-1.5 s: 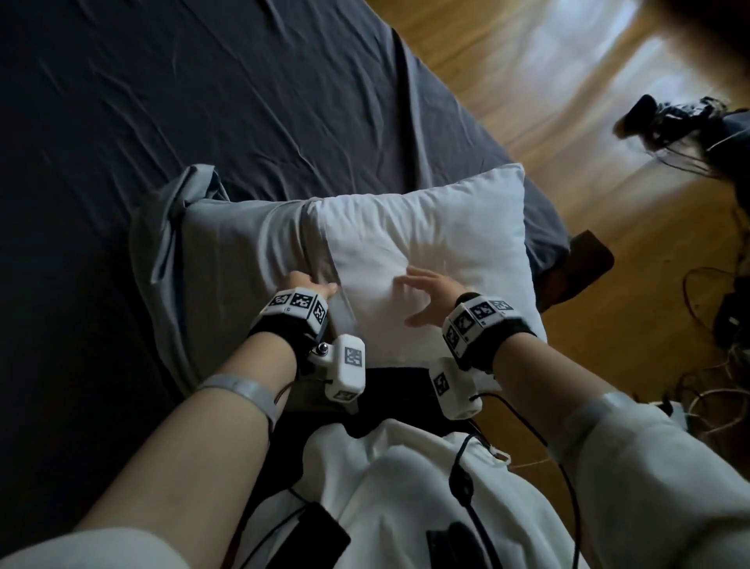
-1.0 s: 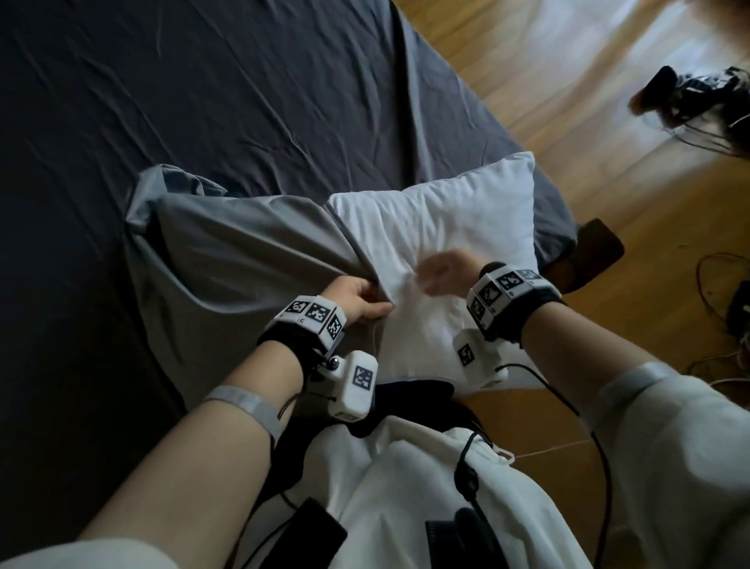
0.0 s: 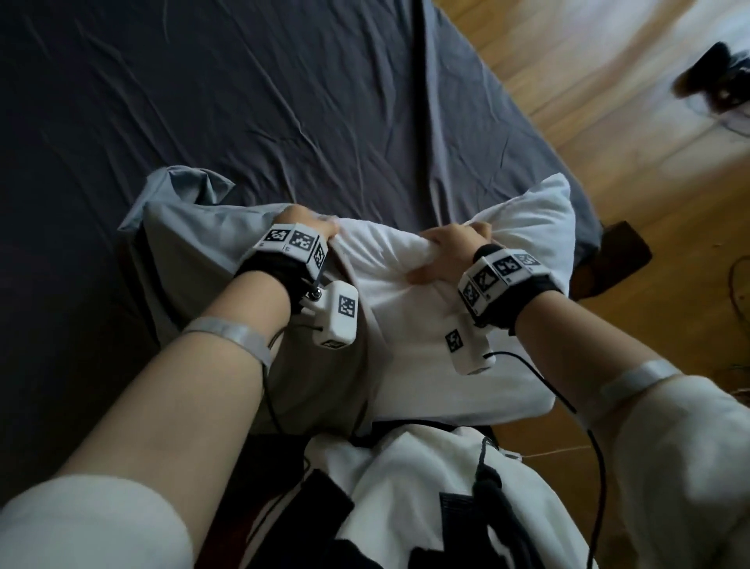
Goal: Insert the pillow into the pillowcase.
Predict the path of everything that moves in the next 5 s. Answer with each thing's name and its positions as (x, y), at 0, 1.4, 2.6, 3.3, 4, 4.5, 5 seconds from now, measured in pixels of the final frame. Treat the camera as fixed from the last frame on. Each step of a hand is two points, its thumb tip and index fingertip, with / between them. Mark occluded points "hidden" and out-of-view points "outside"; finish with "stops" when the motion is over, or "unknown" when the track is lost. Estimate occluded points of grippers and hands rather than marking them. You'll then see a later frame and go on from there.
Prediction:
white pillow: (434, 305) (423, 268) (445, 223) (447, 229) (416, 153) (384, 166) (401, 295)
gray pillowcase: (229, 276) (210, 263) (264, 251) (256, 257) (188, 157) (115, 168) (166, 274)
left hand: (338, 220)/(324, 229) (361, 239)/(344, 206) (402, 283)/(401, 276) (347, 310)/(352, 309) (340, 156)/(315, 139) (256, 137)/(262, 141) (320, 220)/(325, 219)
right hand: (402, 278)/(411, 253) (410, 260)/(418, 195) (427, 311)/(414, 255) (435, 342)/(438, 267) (432, 135)/(427, 108) (392, 132)/(394, 96) (438, 229)/(439, 201)

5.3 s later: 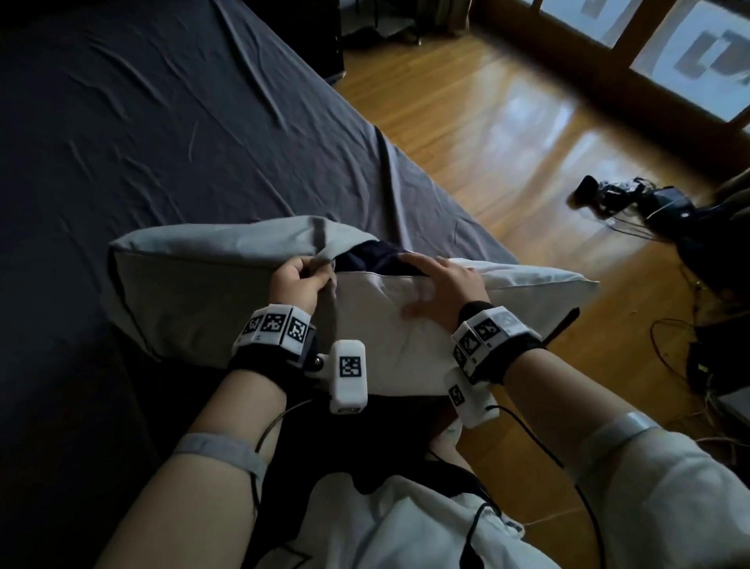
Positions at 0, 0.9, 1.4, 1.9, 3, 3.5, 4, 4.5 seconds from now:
white pillow: (393, 317) (435, 297) (410, 305) (431, 301) (443, 259) (470, 252) (453, 281) (474, 300)
gray pillowcase: (211, 293) (295, 248) (267, 277) (287, 298) (290, 248) (318, 268) (311, 280) (317, 286)
left hand: (329, 262)/(327, 264) (410, 293)/(413, 288) (363, 249)/(368, 251) (368, 344)/(371, 351) (384, 282)/(369, 262) (434, 319)/(443, 316) (429, 280)/(397, 284) (440, 326)/(442, 322)
right hand: (401, 312)/(401, 256) (427, 276)/(430, 243) (417, 244)/(414, 233) (419, 360)/(420, 316) (437, 314)/(445, 256) (445, 271)/(442, 249) (443, 358)/(437, 295) (468, 350)/(452, 319)

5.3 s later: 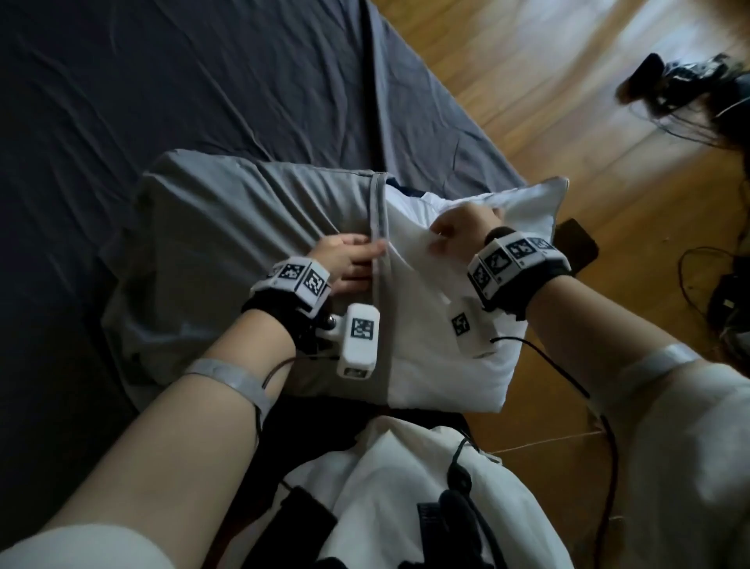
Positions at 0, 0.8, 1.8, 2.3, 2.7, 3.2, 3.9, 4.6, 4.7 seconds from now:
white pillow: (434, 293) (354, 229) (395, 266) (305, 103) (416, 224) (414, 243) (430, 256) (414, 299) (414, 309)
gray pillowcase: (240, 258) (54, 175) (151, 212) outside (207, 208) (206, 245) (241, 234) (186, 255) (187, 255)
left hand: (384, 248)/(380, 248) (269, 169)/(265, 171) (350, 220)/(362, 215) outside (296, 287)/(307, 288) (346, 233)/(329, 236) (390, 267)/(390, 265) (363, 237)/(357, 237) (375, 210)/(356, 197)
right hand: (426, 243)/(427, 238) (337, 211)/(339, 191) (378, 242)/(396, 223) outside (395, 300)/(398, 299) (398, 291)/(396, 251) (434, 230)/(430, 224) (387, 253)/(414, 245) (388, 264)/(417, 261)

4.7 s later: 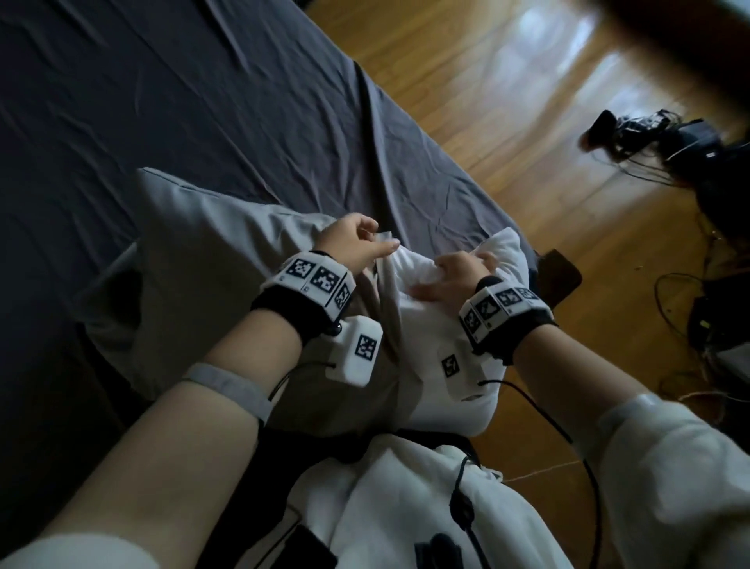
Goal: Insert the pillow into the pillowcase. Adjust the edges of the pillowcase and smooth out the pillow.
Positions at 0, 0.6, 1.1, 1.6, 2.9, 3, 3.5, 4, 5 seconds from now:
white pillow: (434, 328) (449, 343) (453, 187) (439, 228) (470, 313) (486, 317) (477, 309) (482, 353) (470, 360)
gray pillowcase: (229, 282) (227, 296) (175, 246) (215, 274) (279, 304) (303, 298) (300, 299) (305, 355) (185, 389)
left hand: (399, 238)/(379, 227) (416, 241)/(425, 241) (379, 199)/(381, 197) (365, 241)/(366, 227) (433, 285)/(439, 285) (463, 281)/(469, 278) (436, 298)/(440, 291) (371, 283)/(357, 285) (315, 379)/(323, 360)
right hand: (408, 287)/(434, 284) (407, 297)/(437, 309) (384, 245)/(399, 255) (498, 247)/(494, 215) (472, 319)/(455, 289) (478, 316)/(456, 294) (418, 254)/(433, 261) (433, 324)/(458, 326) (324, 353)/(312, 314)

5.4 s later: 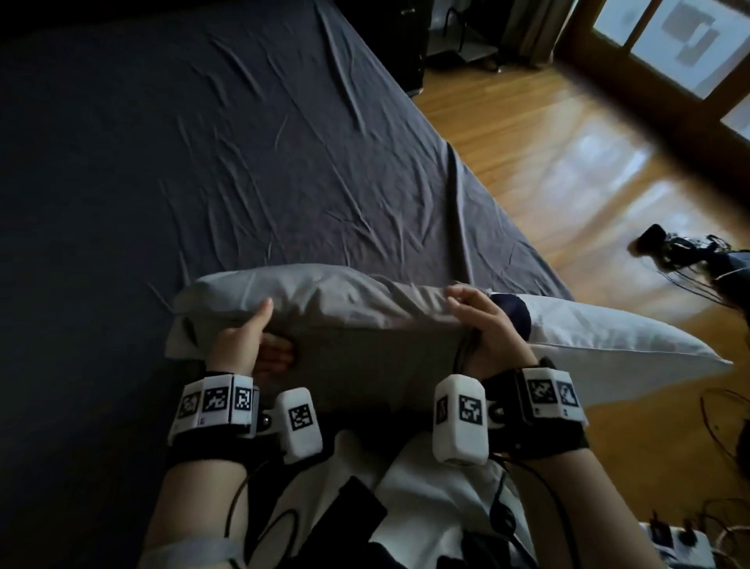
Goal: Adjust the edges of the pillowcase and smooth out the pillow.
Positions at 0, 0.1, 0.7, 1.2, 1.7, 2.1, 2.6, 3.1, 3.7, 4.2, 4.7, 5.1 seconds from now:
white pillow: (545, 346) (553, 349) (578, 405) (574, 420) (571, 420) (554, 414) (569, 399) (565, 407) (554, 391) (554, 348) (549, 360) (546, 369)
gray pillowcase: (328, 334) (324, 335) (341, 332) (340, 336) (334, 332) (328, 330) (335, 322) (341, 337) (345, 326) (345, 303) (355, 314) (363, 314)
left hand: (275, 297)/(295, 343) (274, 297)/(284, 332) (318, 278)/(315, 314) (339, 287)/(336, 320) (367, 310)/(357, 341) (331, 295)/(338, 342) (311, 298)/(318, 311) (367, 297)/(360, 320) (332, 327)/(319, 321) (379, 339)/(370, 340) (329, 224)/(337, 229) (360, 270)/(348, 267)
right hand: (444, 305)/(449, 294) (436, 333)/(457, 305) (428, 365)/(434, 323) (404, 367)/(410, 300) (383, 345)/(392, 287) (375, 351)/(381, 278) (416, 319)/(407, 255) (382, 355)/(393, 279) (385, 312)/(401, 263) (395, 282)/(425, 234) (394, 314)/(412, 245) (388, 319)/(416, 249)

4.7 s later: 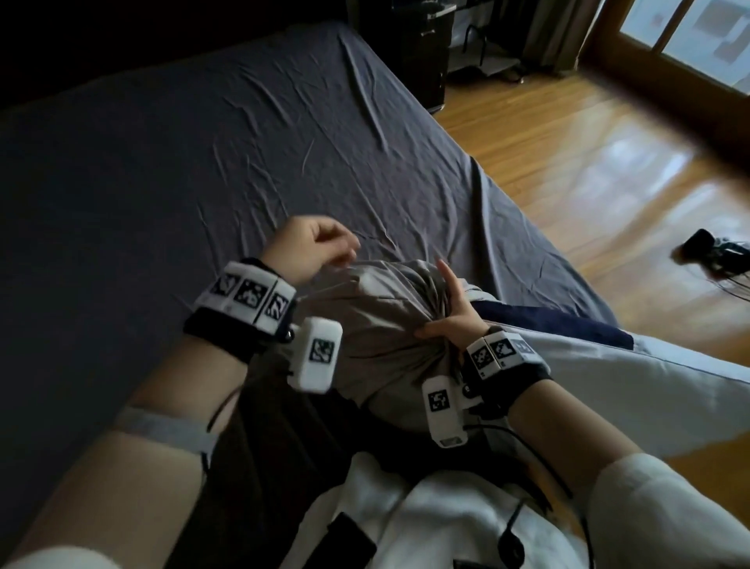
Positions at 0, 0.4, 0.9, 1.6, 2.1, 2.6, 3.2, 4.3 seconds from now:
white pillow: (586, 381) (583, 391) (593, 403) (590, 385) (583, 377) (579, 368) (585, 379) (583, 395)
gray pillowcase: (381, 334) (388, 335) (397, 344) (364, 333) (374, 329) (371, 328) (395, 335) (388, 342)
left hand: (353, 248)/(361, 253) (384, 290)/(373, 287) (396, 284)/(391, 283) (300, 261)/(301, 263) (348, 323)/(345, 320) (395, 372)/(389, 360) (385, 261)/(353, 257) (387, 305)/(378, 306)
right hand: (420, 334)/(436, 263) (414, 339)/(440, 267) (408, 360)/(426, 279) (417, 310)/(443, 272) (415, 303)/(442, 269) (420, 295)/(448, 266) (407, 310)/(448, 271) (400, 329)/(435, 278)

